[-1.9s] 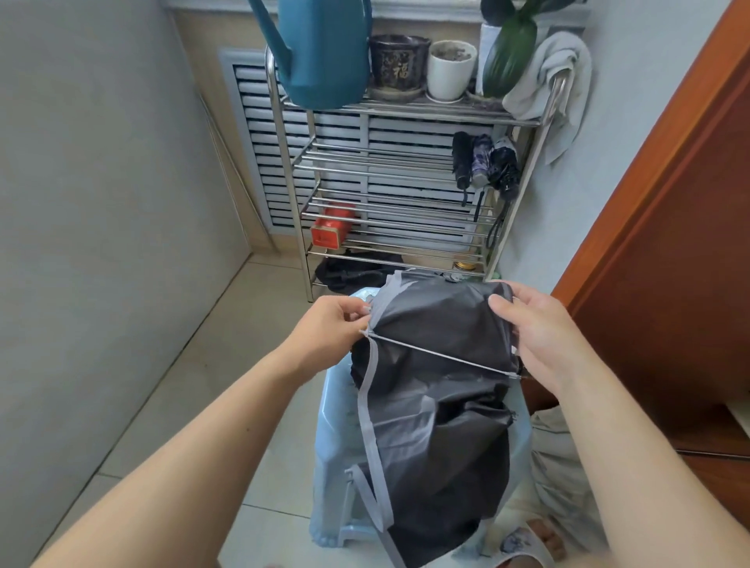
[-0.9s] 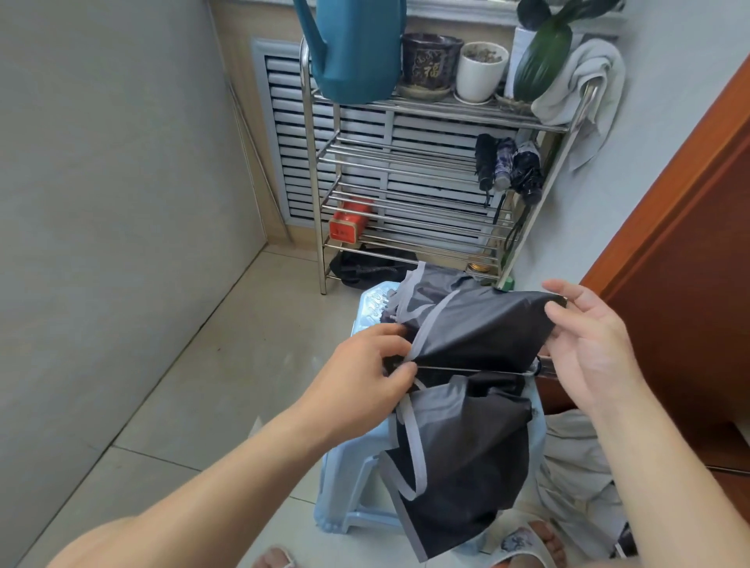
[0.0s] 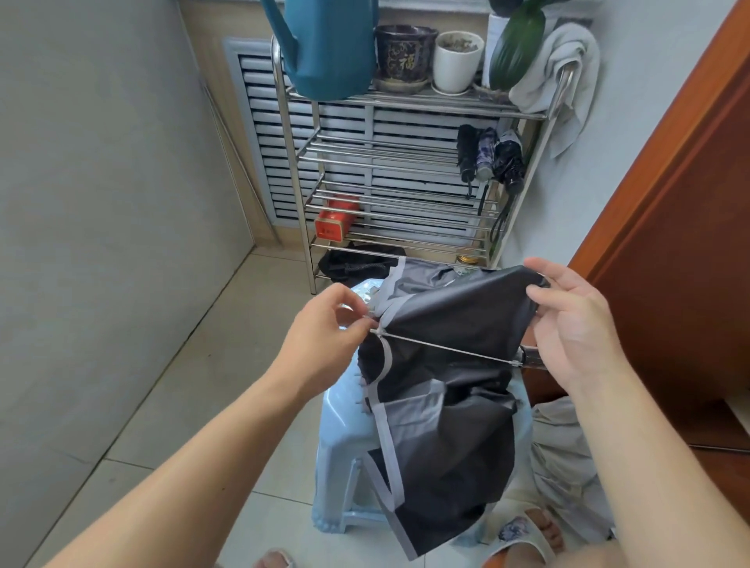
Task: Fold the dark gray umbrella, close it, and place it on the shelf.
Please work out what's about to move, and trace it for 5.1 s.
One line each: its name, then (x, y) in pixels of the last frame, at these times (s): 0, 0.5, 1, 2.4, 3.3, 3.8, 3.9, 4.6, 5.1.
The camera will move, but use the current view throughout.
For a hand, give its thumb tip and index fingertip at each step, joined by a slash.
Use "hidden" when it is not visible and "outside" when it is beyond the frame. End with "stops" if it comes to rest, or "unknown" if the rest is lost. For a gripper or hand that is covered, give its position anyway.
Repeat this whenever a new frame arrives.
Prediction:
dark gray folding umbrella: (445, 375) (445, 370) (441, 361) (461, 381) (446, 386) (451, 393) (440, 394) (449, 386) (447, 383)
left hand: (367, 320)/(367, 317) (380, 293)/(390, 286) (365, 280)/(368, 285) (419, 363)/(422, 313) (429, 324)/(436, 315) (428, 376)/(444, 363) (353, 333)/(372, 330) (383, 373)/(395, 332) (371, 338)/(380, 296)
right hand: (526, 292)/(522, 261) (521, 287)/(515, 258) (484, 287)/(482, 286) (534, 366)/(542, 325) (532, 371)/(529, 332) (552, 374)/(545, 359) (552, 384)/(546, 366) (566, 366)/(557, 355) (565, 360)/(557, 348)

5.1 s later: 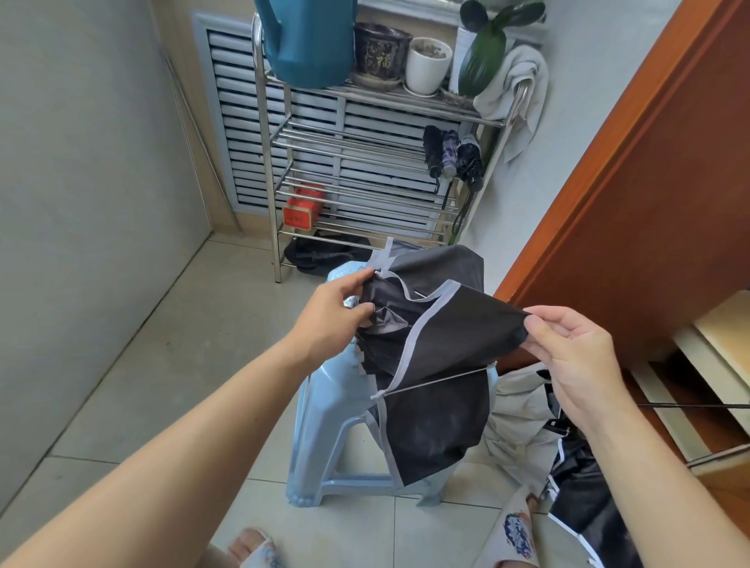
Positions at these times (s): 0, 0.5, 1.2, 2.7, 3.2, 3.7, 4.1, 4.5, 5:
dark gray folding umbrella: (434, 345) (434, 347) (438, 355) (440, 350) (446, 358) (437, 355) (432, 352) (434, 351) (415, 337)
left hand: (365, 309)/(373, 271) (362, 317)/(374, 268) (383, 372)/(390, 343) (374, 334)/(376, 325) (362, 344)/(370, 346) (372, 320)/(365, 345) (360, 328)/(357, 347) (366, 320)/(373, 318) (356, 285)/(372, 293)
right hand: (529, 322)/(522, 313) (534, 320)/(526, 312) (544, 334)/(536, 323) (472, 283)/(461, 272) (543, 384)/(550, 384) (554, 344)/(521, 351) (475, 289)/(469, 274) (515, 318)/(507, 332) (508, 320)/(502, 322)

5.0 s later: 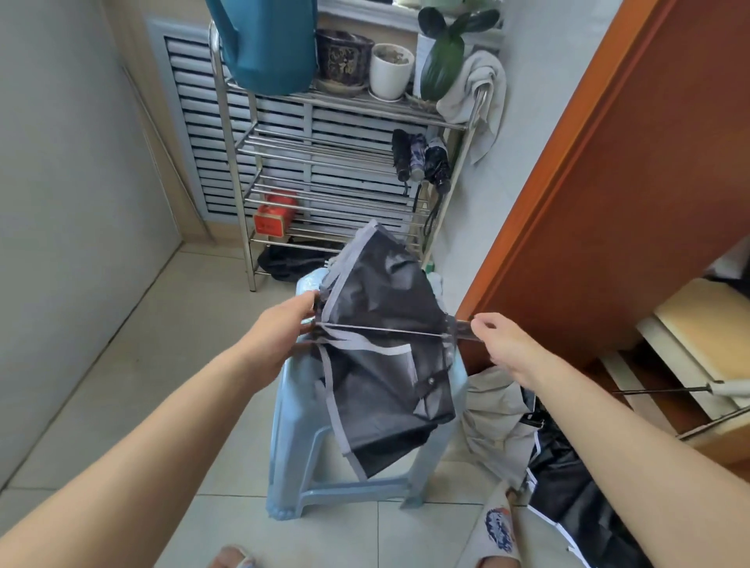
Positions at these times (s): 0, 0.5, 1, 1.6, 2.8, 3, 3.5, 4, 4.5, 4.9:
left hand: (320, 293)/(337, 301) (309, 303)/(314, 293) (345, 449)/(326, 443) (336, 307)/(327, 302) (348, 317)/(351, 281) (353, 325)/(360, 299) (317, 300)/(330, 283) (335, 322)/(344, 285) (321, 292)/(334, 264) (330, 296)/(347, 272)
right hand: (475, 319)/(471, 322) (383, 511)/(368, 495) (426, 551)/(416, 549) (429, 287)/(428, 299) (446, 348)/(439, 349) (429, 342)/(412, 341) (424, 328)/(420, 319) (419, 328)/(431, 318) (425, 338)/(423, 337) (418, 323)/(402, 313)

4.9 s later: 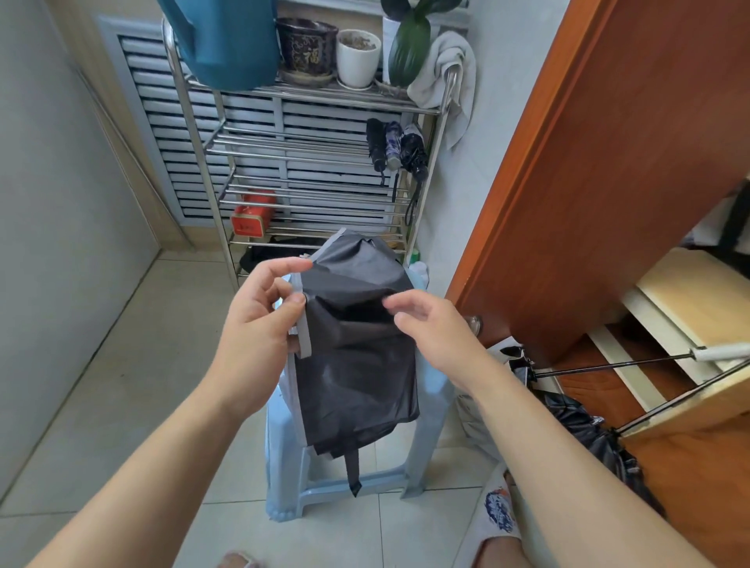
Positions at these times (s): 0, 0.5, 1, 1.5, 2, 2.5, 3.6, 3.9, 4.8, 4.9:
left hand: (303, 294)/(317, 268) (321, 302)/(325, 260) (302, 312)/(317, 292) (300, 294)/(308, 286) (305, 294)/(312, 279) (288, 317)/(292, 287) (296, 315)/(304, 301) (295, 289)/(297, 310) (279, 314)/(288, 295) (280, 315)/(275, 301)
right hand: (398, 315)/(381, 306) (396, 335)/(385, 282) (391, 281)/(385, 294) (396, 291)/(405, 253) (425, 315)/(439, 261) (439, 317)/(431, 290) (362, 288)/(353, 295) (364, 285)/(358, 291) (424, 326)/(419, 345) (417, 322)/(415, 343)

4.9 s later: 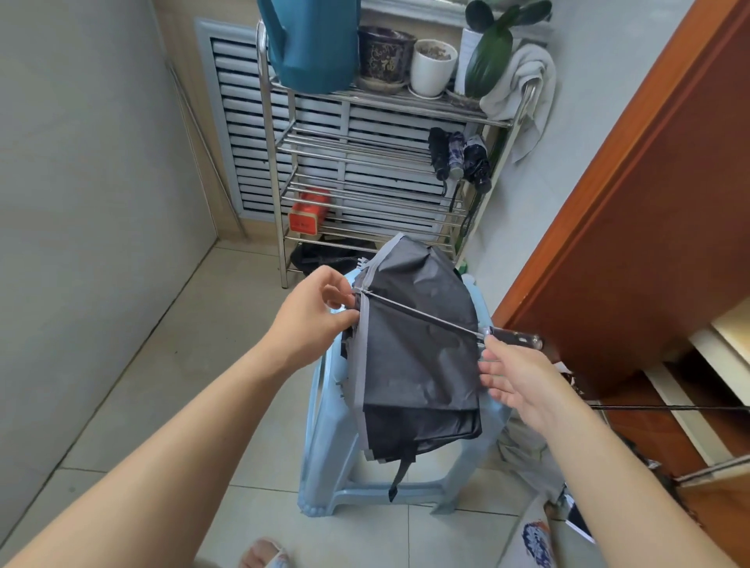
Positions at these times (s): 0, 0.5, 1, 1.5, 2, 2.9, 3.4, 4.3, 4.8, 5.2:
left hand: (351, 313)/(349, 300) (346, 312)/(362, 303) (364, 307)/(374, 309) (341, 357)/(344, 368) (319, 316)/(340, 320) (394, 323)/(409, 267) (387, 304)/(399, 259) (368, 299)/(398, 262) (368, 287)/(389, 253) (344, 291)/(351, 294)
right hand: (482, 336)/(479, 357) (472, 364)/(479, 387) (500, 373)/(518, 379) (424, 323)/(416, 302) (457, 305)/(464, 306) (479, 313)/(477, 296) (484, 308)/(486, 277) (493, 324)/(498, 290) (503, 302)/(506, 297) (509, 303)/(505, 299)

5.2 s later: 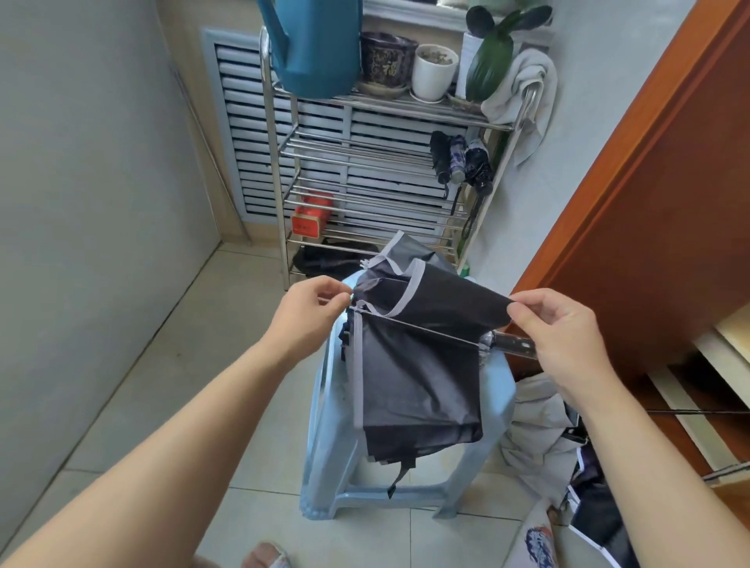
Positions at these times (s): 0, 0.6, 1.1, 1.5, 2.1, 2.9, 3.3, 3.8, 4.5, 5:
dark gray folding umbrella: (416, 342) (424, 339) (423, 338) (425, 338) (424, 333) (425, 330) (425, 328) (420, 355) (421, 350) (433, 319)
left hand: (345, 294)/(353, 297) (373, 294)/(372, 278) (360, 293)/(372, 260) (376, 279)/(364, 261) (368, 280)/(371, 278) (370, 278)/(371, 285) (366, 285)/(377, 279) (358, 332)/(370, 323) (370, 352)/(360, 315) (332, 328)/(352, 295)
right hand: (509, 306)/(506, 302) (512, 295)/(506, 291) (514, 300)/(508, 295) (516, 295)/(510, 290) (498, 330)/(483, 287) (494, 271)/(495, 250) (484, 285)/(487, 278) (473, 373)/(457, 321) (500, 342)/(486, 325) (514, 339)/(517, 327)

